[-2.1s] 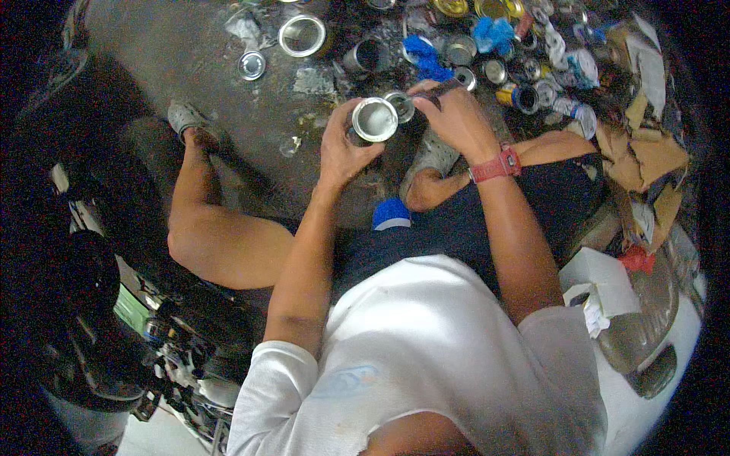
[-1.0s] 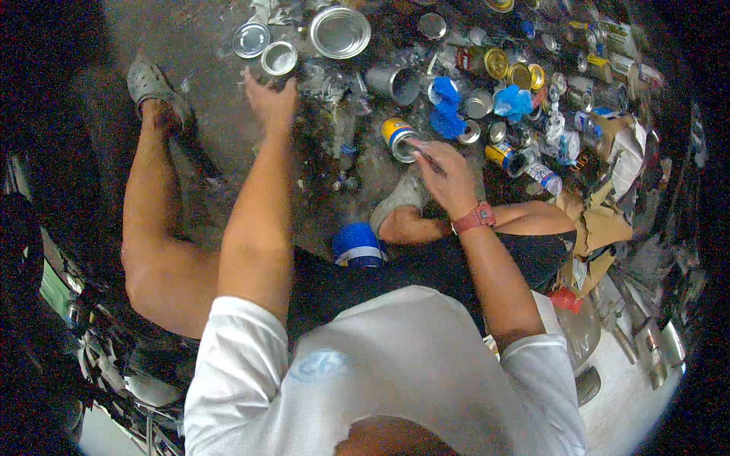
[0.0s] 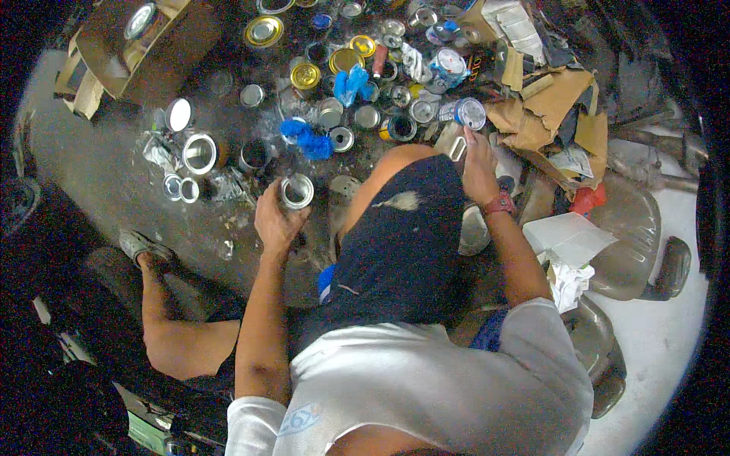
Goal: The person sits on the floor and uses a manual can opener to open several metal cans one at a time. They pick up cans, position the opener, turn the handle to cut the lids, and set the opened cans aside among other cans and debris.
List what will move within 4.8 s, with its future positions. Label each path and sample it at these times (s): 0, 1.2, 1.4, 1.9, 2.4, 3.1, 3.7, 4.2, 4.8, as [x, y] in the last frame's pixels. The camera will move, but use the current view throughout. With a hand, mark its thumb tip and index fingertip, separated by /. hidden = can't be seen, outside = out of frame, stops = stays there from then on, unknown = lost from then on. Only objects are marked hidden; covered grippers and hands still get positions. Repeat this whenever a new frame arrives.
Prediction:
open can with yellow and blue label: [297, 192] [335, 113] [331, 115] [325, 121] [330, 120] [337, 123] stops
long flat metal stirring stick: hidden [364, 77] [357, 78] [345, 82] [350, 82] [363, 83] [366, 85] stops
rectangular black tin with silver top: [452, 146] [383, 132] [376, 137] [373, 143] [378, 142] [389, 151] stops
left hand: [306, 209]/[279, 180] [334, 136]/[314, 92] [328, 138]/[307, 96] [318, 138]/[300, 105] [324, 139]/[304, 103] [334, 140]/[317, 105] [337, 144]/[321, 109] [335, 137]/[327, 106] [334, 139]/[323, 105]
right hand: [452, 172]/[469, 127] [427, 147]/[374, 112] [418, 151]/[365, 117] [405, 148]/[353, 121] [412, 154]/[357, 120] [424, 159]/[372, 124] [424, 160]/[373, 125] [419, 156]/[374, 120] [427, 157]/[376, 124]

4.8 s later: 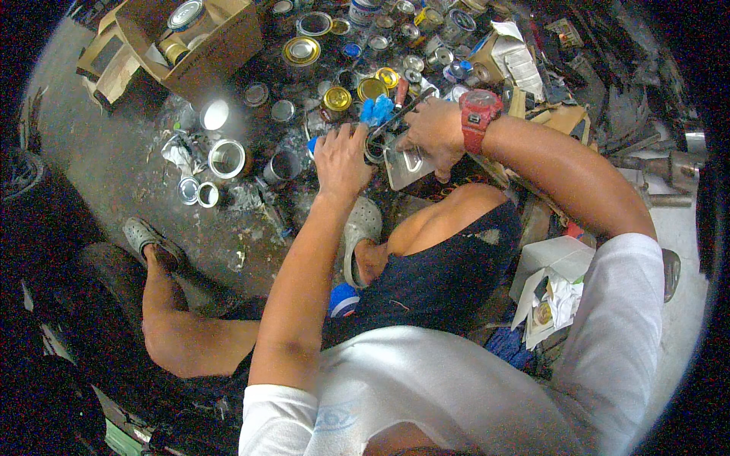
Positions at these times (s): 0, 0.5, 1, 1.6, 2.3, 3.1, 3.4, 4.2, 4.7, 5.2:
open can with yellow and blue label: [373, 145] [376, 146] [387, 149] [401, 142] [314, 197] [324, 212] [324, 195] stops
long flat metal stirring stick: [403, 113] [404, 116] [420, 123] [402, 126] [308, 180] [334, 201] [339, 199] [334, 197] [333, 189] [329, 191]
rectangular black tin with silver top: [419, 170] [419, 169] [428, 170] [468, 165] [463, 171] [450, 172] stops
left hand: [367, 158]/[362, 126] [377, 157]/[364, 124] [377, 157]/[375, 126] [407, 164]/[388, 128] [322, 218]/[296, 181] [333, 230]/[315, 194] [330, 210]/[313, 180] [333, 211]/[308, 179] [302, 223]/[281, 214] [292, 227]/[276, 220]
right hand: [451, 179]/[406, 148] [451, 178]/[408, 145] [462, 186]/[420, 152] [482, 184]/[468, 149] [471, 191]/[478, 169] [328, 211]/[337, 202] [331, 202]/[326, 194] [333, 199]/[330, 192] [331, 195]/[331, 190] [327, 196]/[328, 189]

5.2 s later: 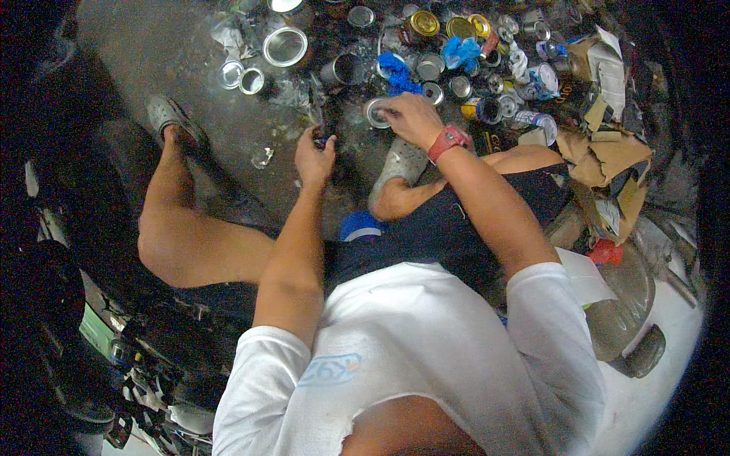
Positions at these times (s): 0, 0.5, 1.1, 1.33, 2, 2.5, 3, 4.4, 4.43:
round lid-like metal strainer: [430, 66] [430, 66] [430, 66] [430, 66] [428, 71] [432, 75] [283, 57] [252, 80] [252, 80]
left hand: [333, 138]/[318, 126] [318, 134]/[305, 126] [290, 121]/[279, 119] [302, 121]/[291, 118] [305, 132]/[296, 128] [305, 135]/[295, 131] [311, 134]/[303, 130] [344, 136]/[331, 119] [348, 138]/[335, 118]
right hand: [383, 115]/[386, 109] [383, 116]/[384, 112] [386, 117]/[383, 113] [384, 113]/[386, 110] [432, 61]/[438, 62] [431, 68]/[434, 70] [287, 42]/[291, 47] [393, 99]/[402, 91] [388, 102]/[397, 96]

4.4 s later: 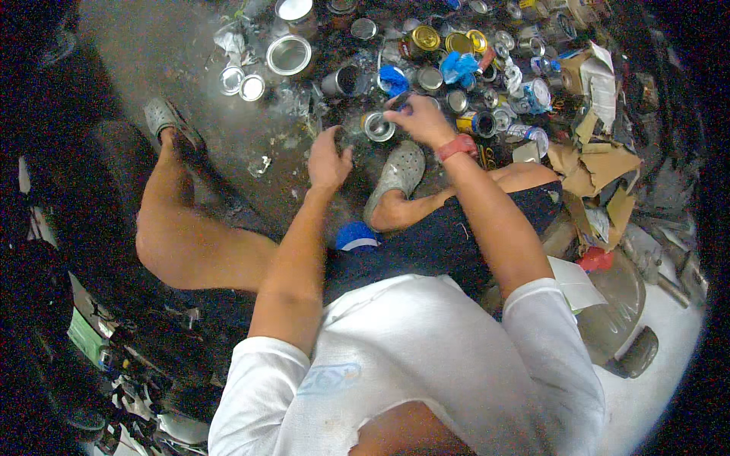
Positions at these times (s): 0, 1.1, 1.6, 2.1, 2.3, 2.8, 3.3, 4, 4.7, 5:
open can with yellow and blue label: [379, 125] [384, 121] [393, 119] [423, 116] [434, 105] [459, 108] [465, 110] [463, 112] [460, 117] [463, 119]
long flat metal stirring stick: [394, 116] [418, 118] [476, 109] [470, 94] [465, 70] [489, 87] [506, 103] [496, 110] [490, 116] [494, 120]
rectangular black tin with silver top: [513, 154] [513, 154] [513, 154] [513, 154] [513, 154] [524, 156] [520, 141] [503, 141] [498, 145] [499, 148]
left hand: [347, 147]/[334, 126] [378, 144]/[373, 106] [395, 142]/[383, 101] [423, 142]/[414, 94] [436, 132]/[420, 89] [459, 131]/[445, 90] [457, 134]/[455, 91] [457, 129]/[464, 92] [458, 135]/[459, 94] [458, 136]/[463, 96]
right hand: [389, 112]/[396, 106] [414, 113]/[413, 116] [527, 92]/[509, 96] [506, 93]/[498, 79] [552, 139]/[563, 114] [513, 172]/[533, 147] [532, 146]/[509, 126] [533, 167]/[494, 127] [522, 163]/[496, 132] [509, 146]/[497, 133]

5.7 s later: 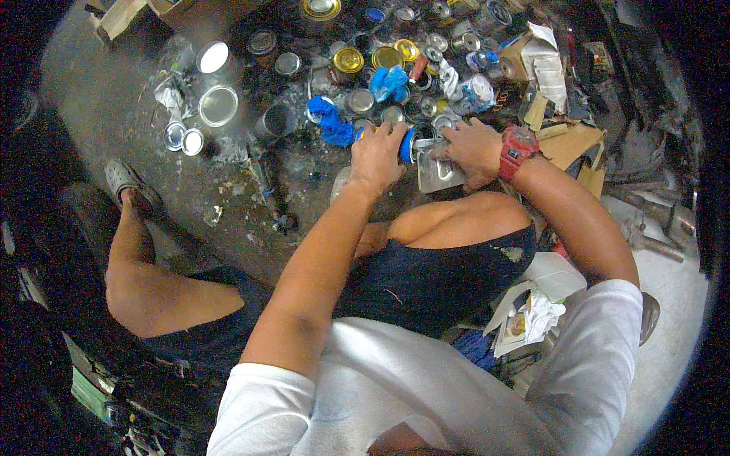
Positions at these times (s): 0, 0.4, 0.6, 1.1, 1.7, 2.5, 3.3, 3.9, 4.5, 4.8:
open can with yellow and blue label: [403, 145] [399, 139] [406, 135] [397, 142] [315, 166] [316, 155] stops
long flat metal stirring stick: [432, 141] [444, 127] [452, 124] [438, 116] [334, 147] [328, 155] [334, 151] [324, 153] hidden hidden
rectangular black tin with silver top: [441, 170] [446, 165] [456, 163] [461, 174] [456, 177] [461, 183] stops
spray gun with grey metal cup: [274, 127] [274, 127] [274, 127] [274, 127] [274, 127] [274, 127] [274, 127] [261, 139] [226, 151] [226, 153]
left hand: [406, 171]/[400, 124] [403, 165]/[393, 121] [406, 161]/[399, 118] [399, 167]/[386, 119] [319, 184]/[302, 150] [311, 175]/[305, 141] [286, 149]/[276, 135] [258, 170]/[241, 167] [236, 169]/[234, 183] [234, 166]/[239, 190]
right hand: [473, 192]/[434, 156] [476, 182]/[438, 151] [470, 160]/[450, 150] [471, 189]/[465, 159] [459, 186]/[467, 149] [323, 164]/[327, 160] [325, 157]/[327, 152] [320, 159]/[324, 154] stops

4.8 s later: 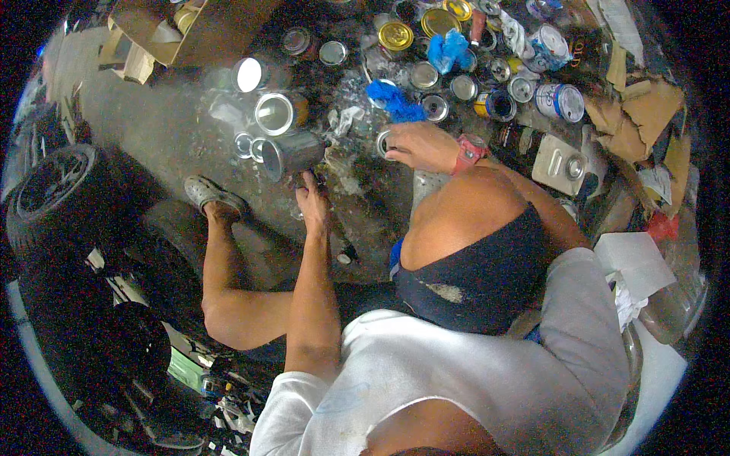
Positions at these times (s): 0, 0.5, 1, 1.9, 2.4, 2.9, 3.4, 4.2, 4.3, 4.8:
spray gun with grey metal cup: [295, 156] [334, 165] [343, 160] [307, 164] [312, 158] [317, 161] [336, 159] [339, 162] [341, 163] [344, 167]
left hand: [305, 168]/[316, 189] [323, 186]/[313, 173] [328, 180]/[315, 165] [313, 175]/[316, 180] [317, 173]/[316, 179] [322, 177]/[314, 179] [328, 174]/[312, 165] [329, 176]/[314, 171] [330, 176]/[315, 171] [335, 181]/[319, 174]

